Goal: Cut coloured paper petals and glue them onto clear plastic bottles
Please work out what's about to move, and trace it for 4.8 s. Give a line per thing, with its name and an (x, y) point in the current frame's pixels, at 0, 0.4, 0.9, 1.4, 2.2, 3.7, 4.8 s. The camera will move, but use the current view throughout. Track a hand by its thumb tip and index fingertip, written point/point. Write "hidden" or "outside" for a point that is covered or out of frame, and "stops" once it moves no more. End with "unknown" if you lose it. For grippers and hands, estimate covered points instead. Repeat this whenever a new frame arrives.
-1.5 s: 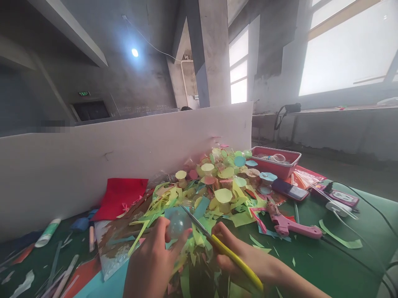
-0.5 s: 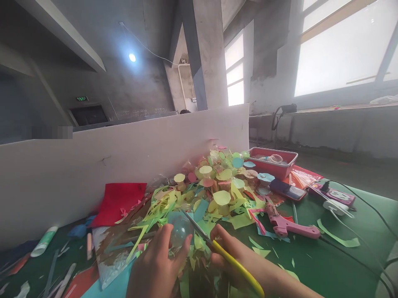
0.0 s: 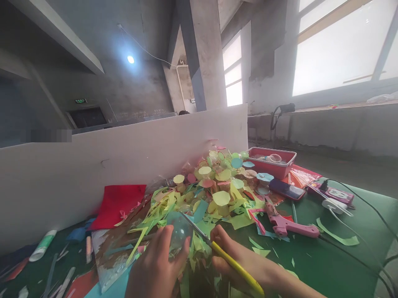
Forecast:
scissors with yellow and red handles: (216, 248) (218, 248) (217, 243) (219, 242) (221, 240) (222, 239) (220, 243)
left hand: (182, 240)/(173, 232) (181, 239)/(174, 230) (183, 237)/(175, 223) (187, 241)/(184, 226) (177, 239)/(185, 219) (179, 242)/(194, 227) (186, 244)/(193, 235)
right hand: (213, 263)/(216, 253) (206, 263)/(218, 249) (213, 259)/(217, 246) (211, 255)/(218, 249) (210, 251)/(221, 243) (211, 251)/(221, 243) (211, 258)/(217, 245)

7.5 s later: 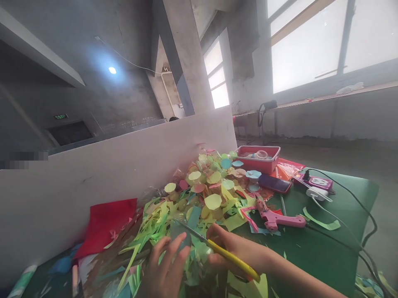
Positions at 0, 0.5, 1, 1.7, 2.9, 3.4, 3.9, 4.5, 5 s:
clear plastic cup with blue paper base: (178, 238) (179, 237) (179, 237) (182, 243) (178, 243) (183, 243) stops
left hand: (173, 263)/(188, 252) (171, 264)/(190, 255) (167, 264)/(187, 255) (174, 268)/(189, 268) (173, 260)/(185, 249) (175, 265)/(190, 257) stops

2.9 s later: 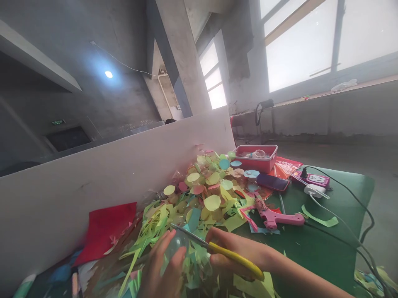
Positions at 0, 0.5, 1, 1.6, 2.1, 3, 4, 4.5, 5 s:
scissors with yellow and red handles: (215, 248) (217, 246) (216, 246) (216, 246) (215, 248) (216, 235) (225, 235) stops
clear plastic cup with blue paper base: (177, 246) (182, 246) (183, 247) (183, 248) (181, 249) (196, 257) (202, 252) (216, 249) (228, 265)
left hand: (173, 263)/(185, 252) (175, 268)/(190, 260) (174, 269)/(190, 260) (176, 269)/(191, 265) (176, 269)/(190, 263) (189, 269)/(199, 255) unknown
right hand: (209, 264)/(213, 252) (208, 264)/(213, 252) (211, 273)/(211, 249) (208, 264)/(212, 248) (208, 271)/(211, 249) (223, 243)/(219, 231) (204, 268)/(197, 240) (223, 234)/(220, 245) (225, 242)/(233, 258)

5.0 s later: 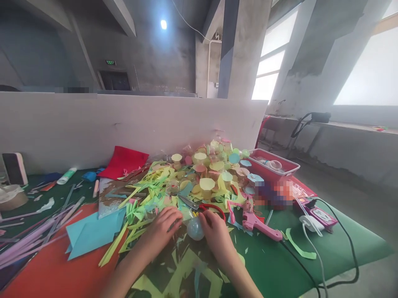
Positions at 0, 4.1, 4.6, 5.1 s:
clear plastic cup with blue paper base: (196, 228) (190, 239) stops
pink hot glue gun: (257, 223) hidden (220, 240) (225, 244)
left hand: (179, 222)/(183, 221) (191, 246)/(191, 233) stops

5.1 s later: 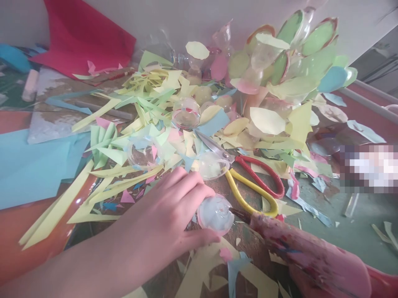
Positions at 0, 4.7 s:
pink hot glue gun: (308, 254) (351, 226)

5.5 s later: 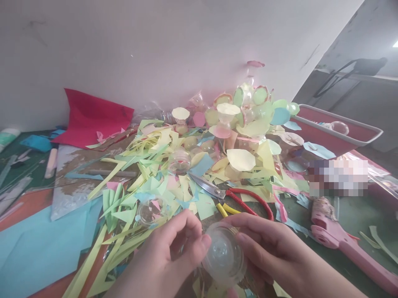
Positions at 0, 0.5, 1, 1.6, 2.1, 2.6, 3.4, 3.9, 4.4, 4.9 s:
clear plastic cup with blue paper base: (221, 255) (219, 255) (220, 255) (210, 247) (202, 241) (202, 248) stops
clear plastic cup: (224, 253) (223, 256) (225, 255) (220, 244) (205, 231) stops
small light blue paper sheet: (53, 244) (53, 244) (53, 244) (53, 244) (53, 244) (53, 244) (58, 252) (53, 255) (108, 221) (197, 167)
left hand: (211, 233)/(197, 252) (209, 233)/(200, 252) (225, 282)/(217, 236) (204, 257)/(203, 243) (200, 252)/(195, 236) (126, 243)/(112, 250) (66, 226)/(75, 220) (61, 229)/(68, 227) unknown
right hand: (228, 229)/(214, 233) (230, 234)/(215, 227) (235, 232)/(226, 235) (252, 210)/(236, 220) (246, 206)/(237, 210) (253, 211)/(241, 212) (250, 213)/(239, 216) (252, 212)/(240, 215) (267, 195)/(251, 177) (211, 186)/(204, 174)

